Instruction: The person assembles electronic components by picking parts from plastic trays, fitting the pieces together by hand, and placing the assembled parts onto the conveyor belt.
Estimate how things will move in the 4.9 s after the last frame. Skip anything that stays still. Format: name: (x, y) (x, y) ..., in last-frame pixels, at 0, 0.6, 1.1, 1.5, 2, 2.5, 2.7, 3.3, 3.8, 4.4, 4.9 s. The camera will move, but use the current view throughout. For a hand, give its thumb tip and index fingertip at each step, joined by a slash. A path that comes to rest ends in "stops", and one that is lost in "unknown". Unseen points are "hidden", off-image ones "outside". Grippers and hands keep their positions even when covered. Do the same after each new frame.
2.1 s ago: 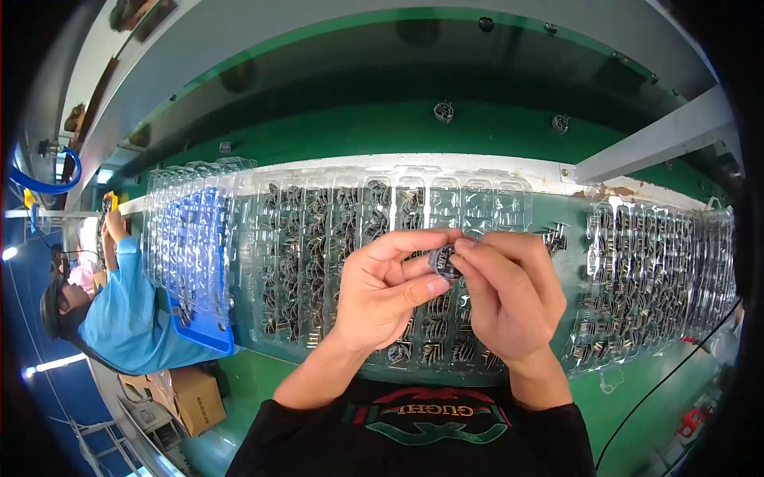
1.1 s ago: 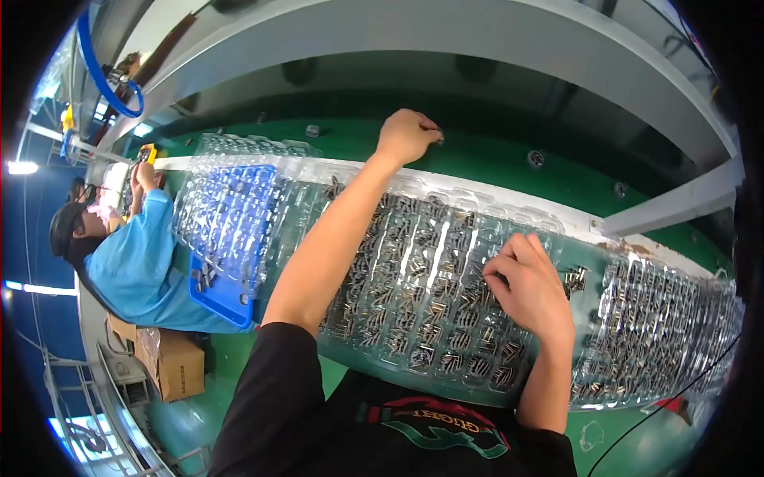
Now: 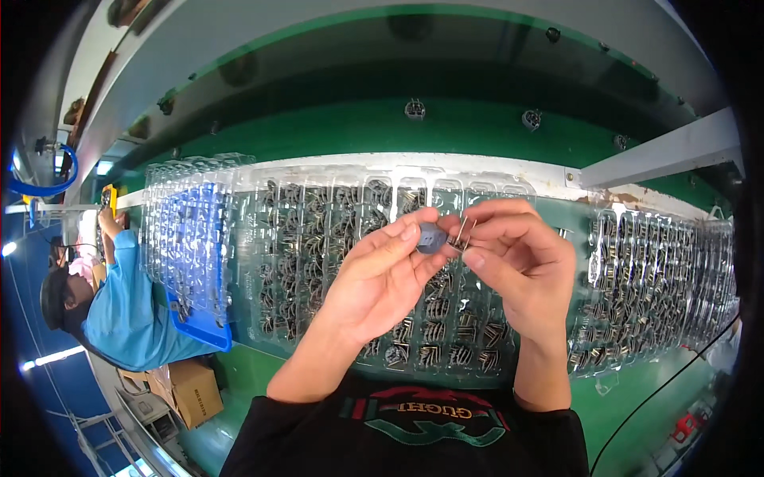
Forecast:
grey round connector housing: (430, 238) (427, 241) (438, 258) (434, 266) (369, 120) (375, 111) stops
grey round connector housing: hidden hidden hidden hidden hidden hidden hidden (416, 226) (445, 254) (455, 267) (401, 141)
black insert with metal pins: (460, 236) (445, 240) (453, 256) hidden hidden hidden hidden hidden hidden hidden hidden
black insert with metal pins: hidden hidden hidden hidden hidden hidden hidden (456, 244) (450, 259) hidden hidden
left hand: (409, 227)/(441, 213) (414, 239)/(433, 214) (432, 282)/(435, 232) (436, 281)/(441, 234) (368, 112)/(370, 101) (286, 95)/(279, 86) (283, 109)/(280, 100) (399, 214)/(422, 197) (427, 249)/(448, 215) (435, 275)/(451, 237) (396, 139)/(402, 127)
right hand: (471, 256)/(468, 228) (456, 255)/(452, 233) (461, 253)/(467, 238) (453, 260)/(453, 248) (457, 260)/(462, 256) (459, 263)/(463, 255) (475, 262)/(465, 243) (458, 247)/(454, 233) (462, 252)/(470, 238) (464, 261)/(467, 248) (484, 224)/(478, 208)

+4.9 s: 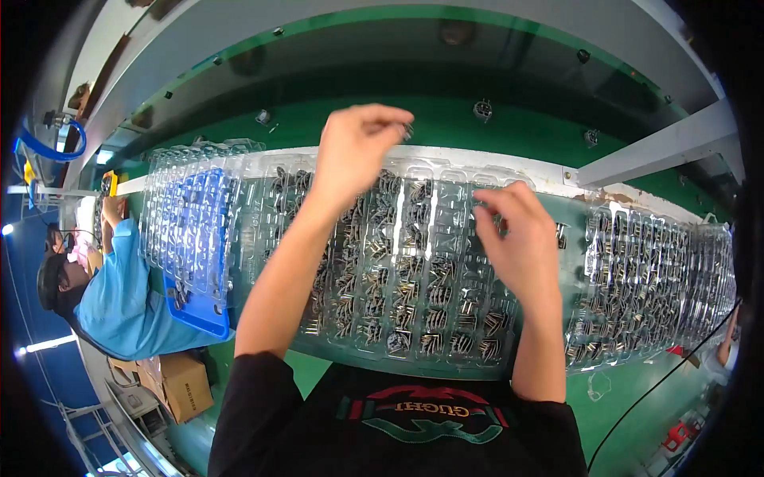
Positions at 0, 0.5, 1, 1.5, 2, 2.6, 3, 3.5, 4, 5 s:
grey round connector housing: (406, 131) (383, 81) stops
grey round connector housing: (264, 117) (264, 117) (301, 97) (445, 226) (441, 233) (449, 236) (401, 135) (516, 104) stops
grey round connector housing: hidden hidden hidden hidden hidden hidden hidden hidden (327, 101) (449, 252)
left hand: (399, 131)/(405, 121) (358, 76)/(351, 74) (314, 105)/(307, 91) (435, 246)/(440, 191) (436, 253)/(446, 211) (446, 257)/(445, 213) (404, 136)/(398, 115) (317, 93)/(300, 87) (342, 123)/(340, 102) (424, 242)/(449, 216)
right hand: (483, 214)/(477, 198) (459, 271)/(461, 261) (453, 257)/(462, 248) (471, 231)/(470, 217) (461, 252)/(465, 238) (454, 238)/(466, 228) (464, 244)/(458, 236) (458, 269)/(460, 263) (447, 263)/(449, 254) (459, 246)/(465, 236)

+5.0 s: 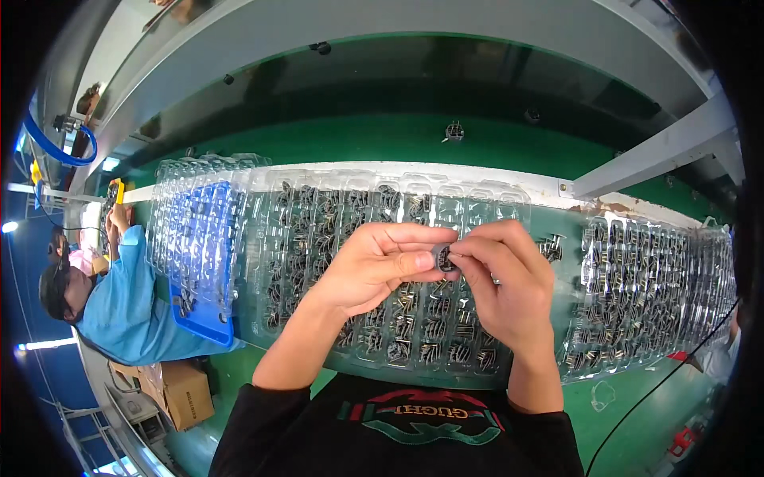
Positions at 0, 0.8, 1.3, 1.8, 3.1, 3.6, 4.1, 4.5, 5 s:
grey round connector housing: (446, 259) (380, 108) (457, 122) stops
grey round connector housing: hidden hidden hidden hidden (274, 145) (309, 169) (374, 214) (402, 233) (419, 243)
black insert with metal pins: hidden hidden hidden hidden hidden hidden (441, 253) (433, 253) (460, 256)
left hand: (426, 253)/(449, 228) (384, 114)/(381, 103) (302, 56)/(300, 43) (379, 68)/(378, 57) (228, 168)/(221, 166) (289, 139)/(291, 132) (342, 207)/(359, 191) (369, 223)/(391, 216) (395, 243)/(416, 216)
right hand: (458, 256)/(463, 246) (467, 231)/(465, 219) (467, 237)/(465, 222) (466, 235)/(464, 221) (451, 270)/(453, 266) (441, 257)/(440, 245) (432, 253)/(428, 240) (446, 255)/(428, 241) (463, 259)/(461, 245)

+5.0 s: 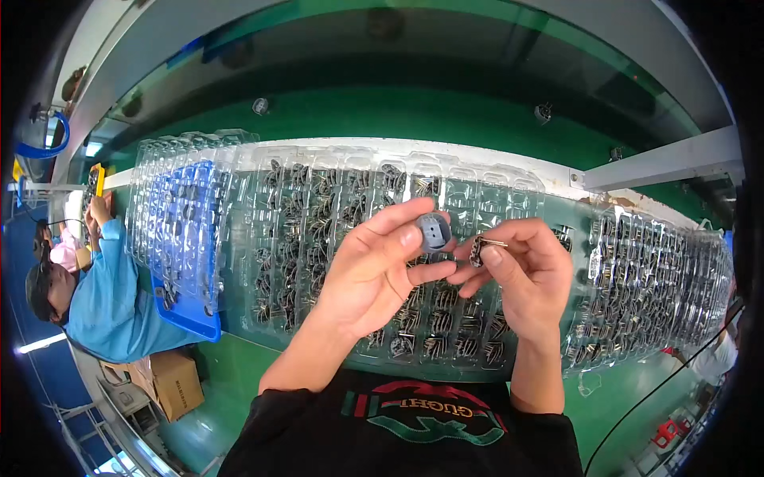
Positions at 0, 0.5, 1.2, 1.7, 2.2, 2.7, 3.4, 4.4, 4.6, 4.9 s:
grey round connector housing: (432, 231) (456, 253) (460, 249) (459, 258) (433, 135) (488, 101) stops
grey round connector housing: (260, 106) (260, 106) (260, 106) (260, 106) (260, 106) (311, 131) (468, 226) (495, 245) (477, 259) (432, 279)
black insert with metal pins: (480, 249) (465, 253) (472, 253) hidden hidden hidden hidden hidden hidden hidden
left hand: (407, 233)/(431, 202) (441, 276)/(450, 229) (443, 268)/(449, 230) (443, 274)/(451, 238) (427, 135)/(431, 121) (372, 90)/(354, 80) (444, 230)/(450, 197) (454, 270)/(459, 236) (454, 270)/(461, 237) (465, 265)/(473, 233)
right hand: (483, 252)/(482, 236) (474, 250)/(483, 241) (477, 250)/(486, 239) (470, 253)/(477, 242) (464, 280)/(461, 267) (454, 289)/(458, 278) (469, 259)/(473, 241) (483, 254)/(489, 241) (485, 252)/(490, 241) (481, 250)/(480, 241)

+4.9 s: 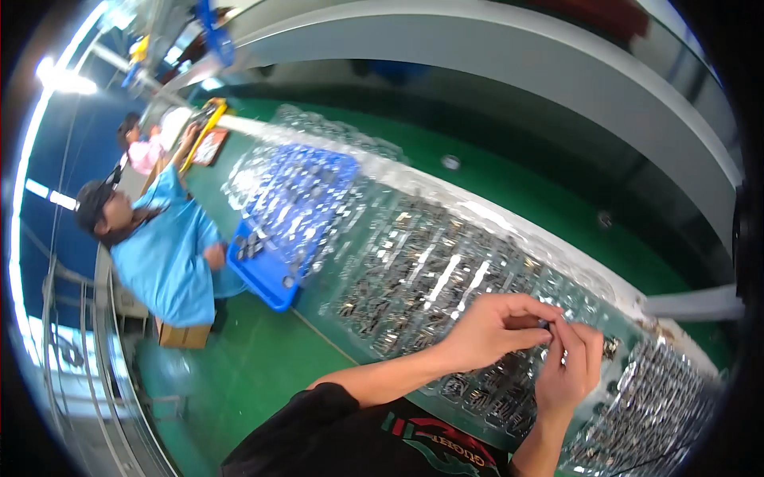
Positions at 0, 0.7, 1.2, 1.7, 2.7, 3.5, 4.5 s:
grey round connector housing: (547, 328) (547, 149) (586, 173) stops
grey round connector housing: (450, 162) (479, 169) (499, 174) (518, 208) (567, 327) (583, 327) (542, 174)
left hand: (540, 337)/(556, 315) (530, 135)/(525, 127) (496, 183)/(495, 163) (531, 285)/(542, 266) (528, 342)/(547, 311) (528, 346)/(548, 313) (529, 160)/(525, 150)
right hand: (557, 330)/(562, 322) (526, 351)/(532, 352) (535, 351)/(550, 346) (548, 343)/(557, 330) (556, 343)/(574, 332) (555, 337)/(573, 330) (562, 345)/(565, 340)

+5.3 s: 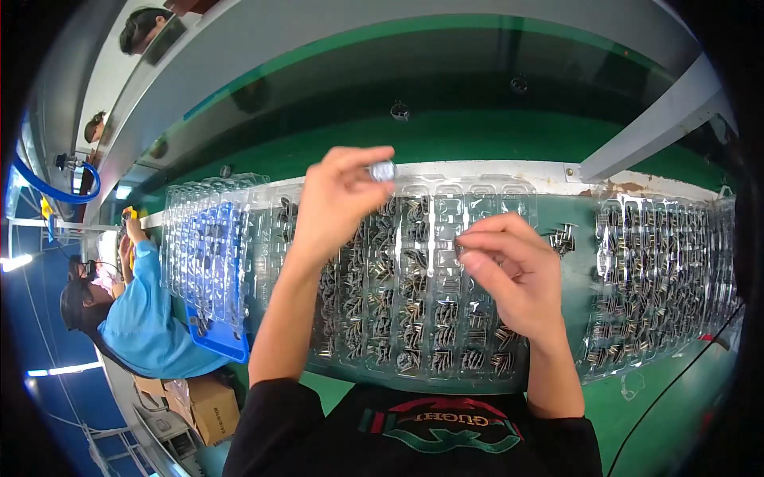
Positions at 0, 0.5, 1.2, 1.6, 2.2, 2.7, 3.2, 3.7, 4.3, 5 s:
grey round connector housing: (382, 172) (444, 264) (440, 255) (391, 155) (361, 122) stops
grey round connector housing: hidden hidden hidden hidden hidden (356, 206) (414, 256) (438, 267) (455, 277) (447, 272)
black insert with metal pins: (461, 249) (453, 270) hidden hidden hidden hidden hidden hidden hidden hidden
black insert with metal pins: hidden hidden hidden hidden hidden hidden (456, 261) (455, 265) (458, 278) hidden
left hand: (389, 187)/(388, 153) (451, 288)/(452, 232) (446, 290)/(450, 247) (382, 157)/(385, 141) (282, 136)/(276, 132) (348, 191)/(352, 183) (383, 251)/(409, 229) (411, 259)/(439, 240) (430, 267)/(455, 247) (433, 269)/(453, 247)
right hand: (463, 265)/(465, 244) (462, 273)/(461, 256) (458, 276)/(450, 259) (450, 299)/(459, 290) (449, 328)/(453, 323) (445, 310)/(453, 297) (464, 276)/(466, 253) (467, 280)/(466, 265) stops

